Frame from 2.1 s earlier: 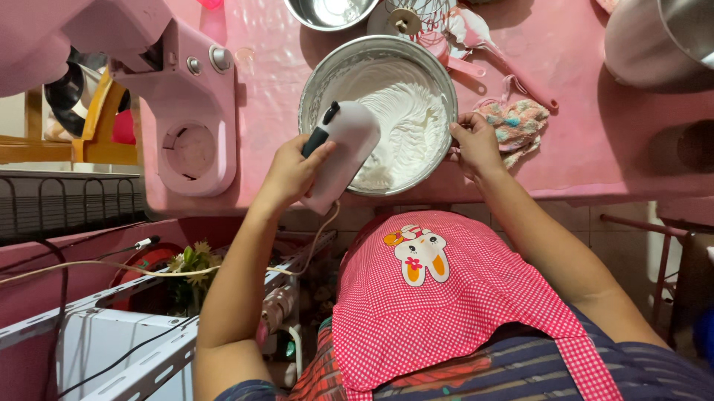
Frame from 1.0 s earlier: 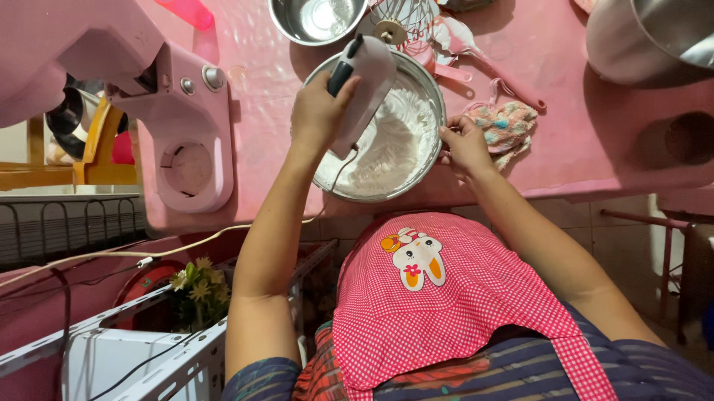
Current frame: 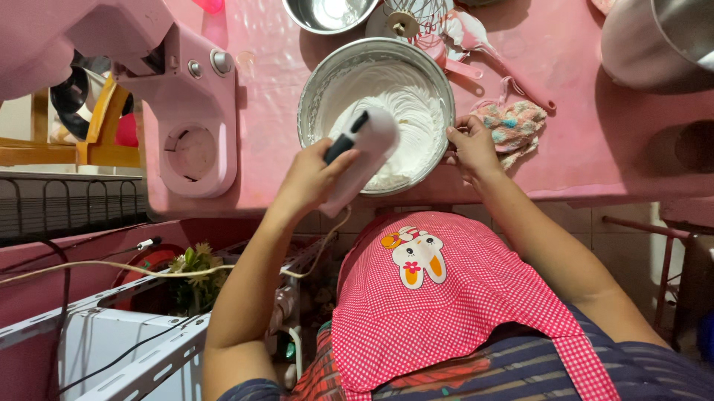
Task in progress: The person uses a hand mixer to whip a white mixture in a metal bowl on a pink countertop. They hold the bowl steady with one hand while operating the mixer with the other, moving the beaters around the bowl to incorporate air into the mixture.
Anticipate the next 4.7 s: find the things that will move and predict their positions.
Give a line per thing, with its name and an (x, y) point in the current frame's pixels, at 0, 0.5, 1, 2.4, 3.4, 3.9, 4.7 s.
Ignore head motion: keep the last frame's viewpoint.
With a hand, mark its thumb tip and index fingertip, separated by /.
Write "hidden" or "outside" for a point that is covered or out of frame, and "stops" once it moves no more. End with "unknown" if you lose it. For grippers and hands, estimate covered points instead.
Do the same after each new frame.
white electric hand mixer: (359, 154) (321, 132) (353, 102) (376, 105) (336, 135) (371, 121) (355, 155)
left hand: (357, 152)/(341, 161) (317, 127)/(295, 142) (351, 97)/(335, 111) (377, 96)/(355, 116) (323, 124)/(320, 140) (371, 106)/(353, 127) (342, 151)/(336, 166)
right hand: (448, 127)/(452, 124) (448, 127)/(452, 125) (447, 126)/(452, 124) (447, 124)/(450, 121) (470, 125)/(473, 113) (493, 137)/(499, 127) (498, 118)/(508, 129)

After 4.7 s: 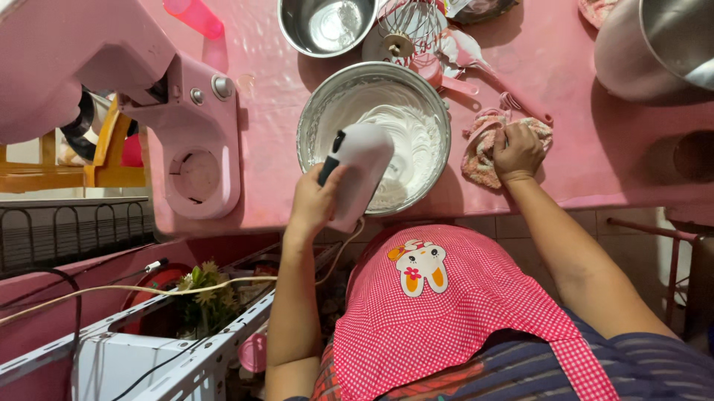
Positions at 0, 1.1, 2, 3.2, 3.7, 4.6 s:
white electric hand mixer: (356, 172) (383, 156) (385, 134) (374, 118) (386, 126) (386, 174)
left hand: (343, 168)/(337, 182) (375, 152)/(362, 169) (382, 128)/(368, 148) (368, 107)/(356, 128) (380, 120)/(368, 139) (376, 172)/(362, 190)

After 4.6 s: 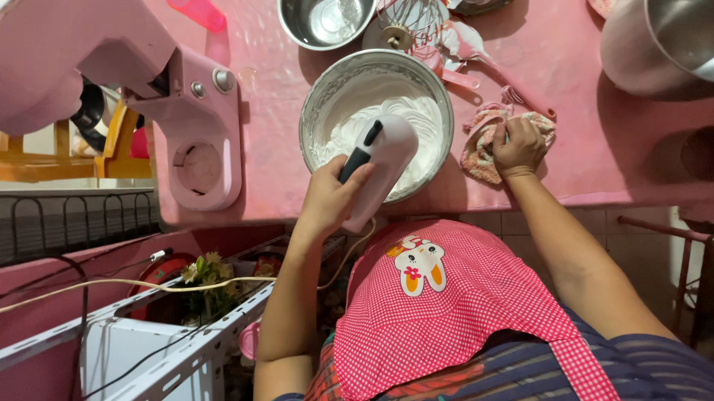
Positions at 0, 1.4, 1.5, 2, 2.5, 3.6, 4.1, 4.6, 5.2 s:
white electric hand mixer: (379, 167) (308, 130) (315, 124) (341, 99) (379, 110) (370, 118) (342, 145) (316, 160) (342, 120)
left hand: (369, 165)/(355, 183) (294, 126)/(290, 144) (303, 119)/(298, 138) (326, 91)/(326, 108) (365, 103)/(362, 121) (354, 109)/(350, 128) (331, 136)/(323, 150) (302, 153)/(295, 170) (340, 113)/(324, 124)

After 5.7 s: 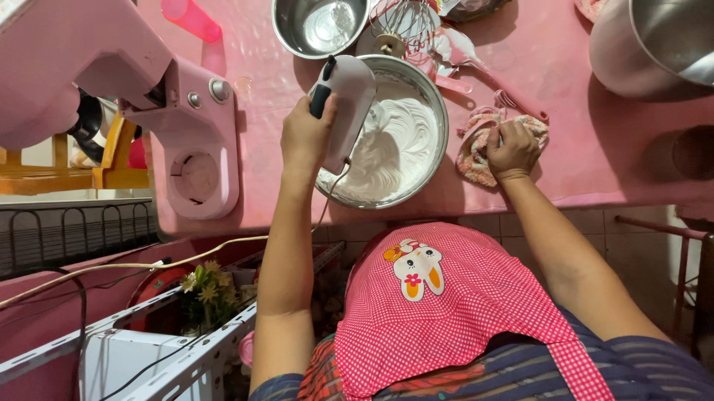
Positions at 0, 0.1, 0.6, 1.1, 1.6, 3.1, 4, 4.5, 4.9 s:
white electric hand mixer: (344, 108) (345, 108) (329, 142) (322, 154) (348, 133) (318, 155) (332, 142) (340, 140) (353, 130)
left hand: (337, 96)/(323, 111) (336, 95)/(323, 110) (321, 136)/(307, 148) (313, 146)/(301, 163) (333, 121)/(326, 142) (309, 148)/(297, 162) (322, 133)/(311, 151) (325, 130)/(319, 148) (340, 118)/(337, 139)

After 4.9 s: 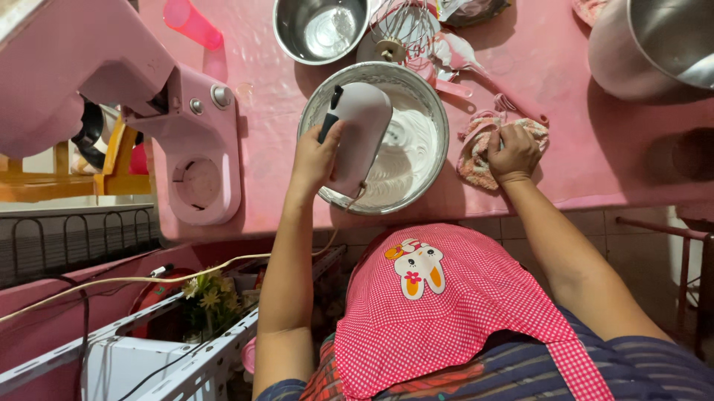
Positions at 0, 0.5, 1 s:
white electric hand mixer: (357, 135) (363, 121) (365, 126)
left hand: (344, 123)/(341, 144) (356, 114)/(350, 133) (357, 117)/(348, 128)
right hand: (493, 129)/(502, 138) (445, 139)/(446, 126) (449, 143)/(454, 128)

